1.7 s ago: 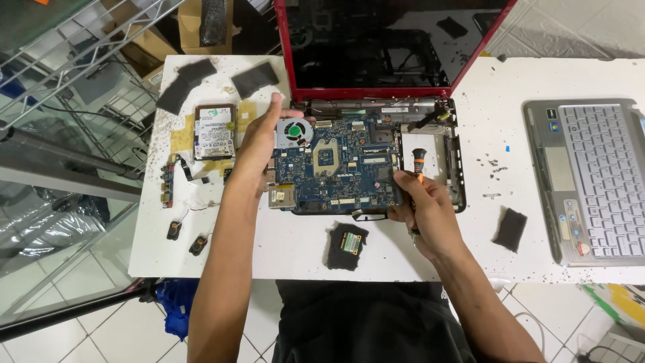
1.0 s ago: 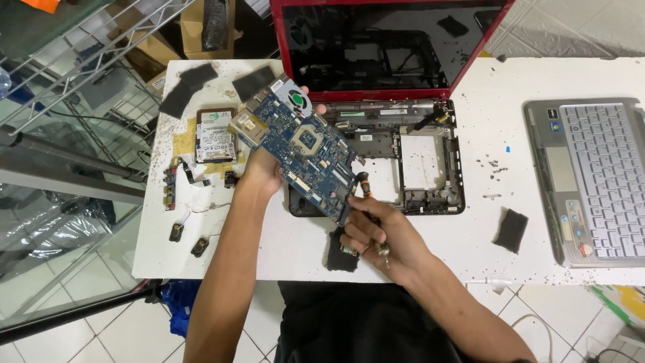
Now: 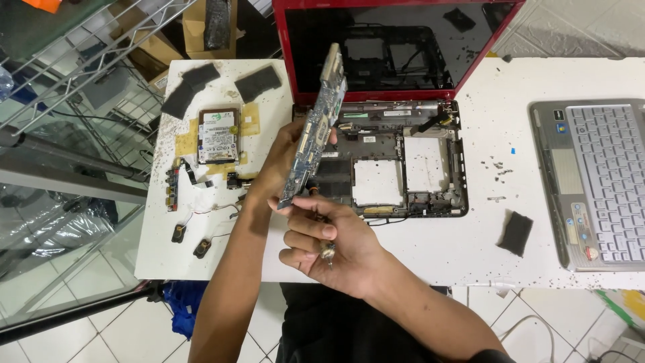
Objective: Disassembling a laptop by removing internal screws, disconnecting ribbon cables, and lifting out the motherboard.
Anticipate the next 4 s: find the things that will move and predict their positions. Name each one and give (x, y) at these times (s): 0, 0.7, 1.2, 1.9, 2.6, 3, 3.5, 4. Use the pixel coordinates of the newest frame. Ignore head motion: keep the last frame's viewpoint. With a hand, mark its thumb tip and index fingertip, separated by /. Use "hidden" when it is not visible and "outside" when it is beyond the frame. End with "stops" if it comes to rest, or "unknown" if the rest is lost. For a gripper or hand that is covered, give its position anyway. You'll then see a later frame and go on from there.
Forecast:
blue laptop motherboard with fan: (316, 129) (350, 178) (350, 188) (347, 189) (344, 190) stops
orange and black screwdriver: (322, 230) (332, 256) (336, 275) (343, 284) (421, 186) (413, 157) (438, 143) (436, 214)
left hand: (316, 137)/(334, 130) (347, 141)/(349, 132) (328, 131)/(340, 126) (326, 141)/(335, 135) (318, 151)/(327, 150) (317, 137)/(322, 135) (287, 116)/(289, 110) (296, 132)/(295, 109)
right hand: (294, 202)/(275, 203) (309, 219)/(291, 223) (311, 250)/(297, 247) (325, 257)/(317, 279) (410, 162)/(390, 186) (404, 122)/(382, 145) (443, 106)/(409, 131) (431, 208)/(410, 207)

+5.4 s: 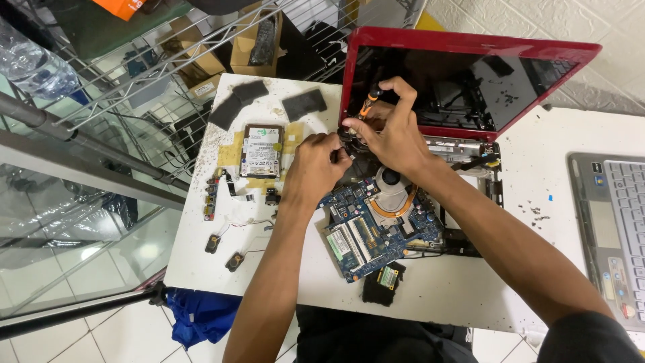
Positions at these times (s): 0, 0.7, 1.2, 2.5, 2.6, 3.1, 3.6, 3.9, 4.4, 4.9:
orange and black screwdriver: (366, 108) (365, 111) (367, 108) (345, 126) (346, 128) (350, 129) stops
left hand: (340, 155)/(336, 154) (340, 156)/(336, 156) (340, 156)/(336, 156) (338, 154)/(333, 155) (339, 154)/(334, 155) (339, 158)/(333, 156) (338, 155)/(333, 154) (337, 156)/(334, 149) (343, 161)/(337, 141) (347, 166)/(338, 138)
right hand: (352, 121)/(385, 90) (354, 112)/(379, 89) (354, 110)/(380, 90) (321, 122)/(363, 126) (366, 114)/(365, 126) (370, 116)/(365, 124) (363, 119)/(355, 119) (380, 113)/(372, 120) (375, 123)/(366, 111) (379, 122)/(364, 113)

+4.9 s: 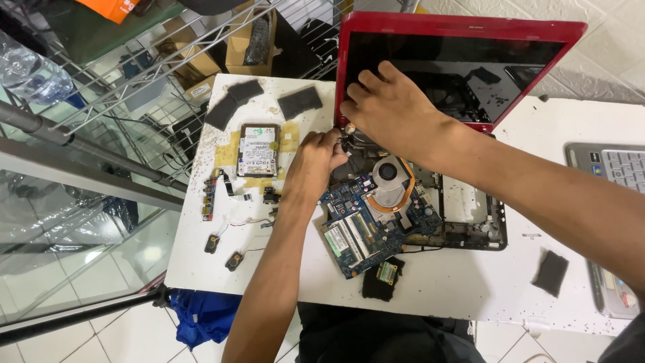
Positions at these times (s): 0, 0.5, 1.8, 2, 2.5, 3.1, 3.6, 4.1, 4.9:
orange and black screwdriver: (351, 124) (355, 121) (631, 177) outside outside (503, 219) (363, 150) stops
left hand: (347, 161)/(337, 133) (347, 159)/(336, 138) (433, 178)/(440, 179) (467, 193)/(497, 204) (538, 200)/(538, 213) (346, 136)/(355, 133) (332, 138)/(343, 127) (345, 152)/(338, 148) (342, 151)/(336, 145)
right hand: (376, 116)/(361, 107) (396, 115)/(363, 104) outside/(628, 170) outside outside (468, 214)/(487, 243) (358, 159)/(371, 171) (356, 158)/(365, 147) (357, 153)/(367, 152)

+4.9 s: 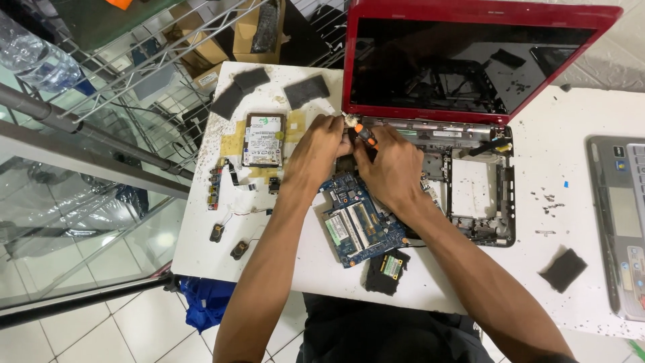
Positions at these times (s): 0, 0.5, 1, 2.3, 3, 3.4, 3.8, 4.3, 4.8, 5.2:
orange and black screwdriver: (367, 136) (366, 138) (359, 132) (350, 126) (364, 122) (374, 139) (398, 155) (403, 161) (402, 160) (416, 157)
left hand: (344, 141)/(338, 135) (341, 137)/(336, 137) (353, 149)/(335, 141) (352, 146)/(335, 142) (351, 144)/(347, 127) (351, 146)/(350, 128) (349, 138)/(350, 128) (344, 133)/(350, 124) (350, 133)/(351, 122) (355, 134)/(349, 122)
right hand: (357, 143)/(368, 142) (358, 146)/(368, 143) (354, 143)/(361, 133) (352, 141)/(361, 132) (365, 136)/(370, 130) (358, 141)/(375, 124) (382, 161)/(387, 154) (387, 166)/(391, 160) (383, 166)/(389, 162) (401, 156)/(401, 154)

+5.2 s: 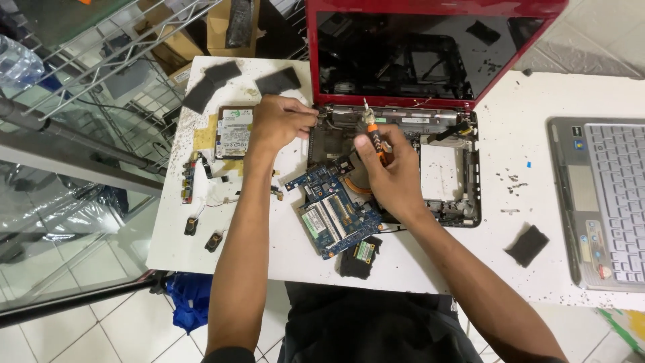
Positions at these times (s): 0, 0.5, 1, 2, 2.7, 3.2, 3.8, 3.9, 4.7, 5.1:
orange and black screwdriver: (377, 140) (556, 179) (625, 227) (609, 231) (616, 228) (583, 198) (590, 205) (583, 213) (554, 223) (545, 221)
left hand: (321, 122)/(315, 110) (323, 122)/(319, 115) (323, 123)/(322, 118) (322, 110)/(325, 105) (328, 118)/(330, 113) (323, 114)/(328, 111) (397, 135)/(397, 126) (440, 187)/(447, 169) (460, 205)/(466, 195) (461, 203)/(464, 194)
right hand: (361, 140)/(364, 138) (563, 180)/(541, 169) (632, 226)/(638, 229) (620, 227)/(628, 243) (631, 217)/outside (586, 193)/(606, 202) (624, 202)/(621, 214) (618, 206)/(608, 222) (588, 219)/(575, 228) (581, 221)/(574, 225)

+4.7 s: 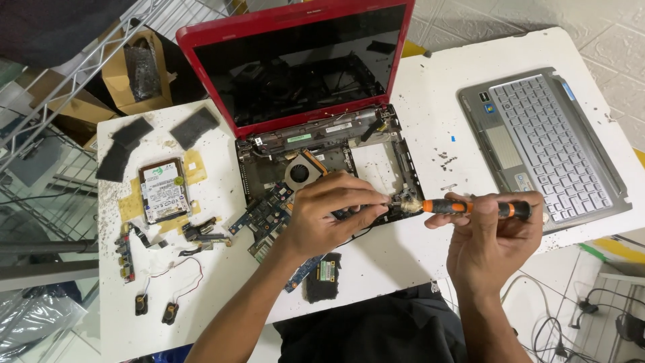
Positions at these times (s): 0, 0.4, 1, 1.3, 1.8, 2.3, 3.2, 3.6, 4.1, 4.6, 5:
orange and black screwdriver: (467, 207) (460, 206) (450, 206) (449, 210) (450, 206) (434, 203) (224, 122) (217, 125) (209, 127) (224, 139) (224, 143)
left hand: (383, 212)/(384, 202) (382, 212)/(381, 202) (376, 208)/(375, 198) (372, 208)/(372, 199) (374, 210)/(374, 199) (362, 202)/(362, 192) (236, 161)/(223, 144) stops
right hand: (490, 198)/(486, 205) (486, 200)/(485, 202) (472, 205)/(482, 200) (469, 215)/(485, 211) (470, 203)/(481, 199) (440, 203)/(460, 199) (225, 124)/(226, 101) (215, 128)/(218, 104) (212, 131)/(204, 106) (234, 122)/(224, 119) (242, 112)/(248, 127)

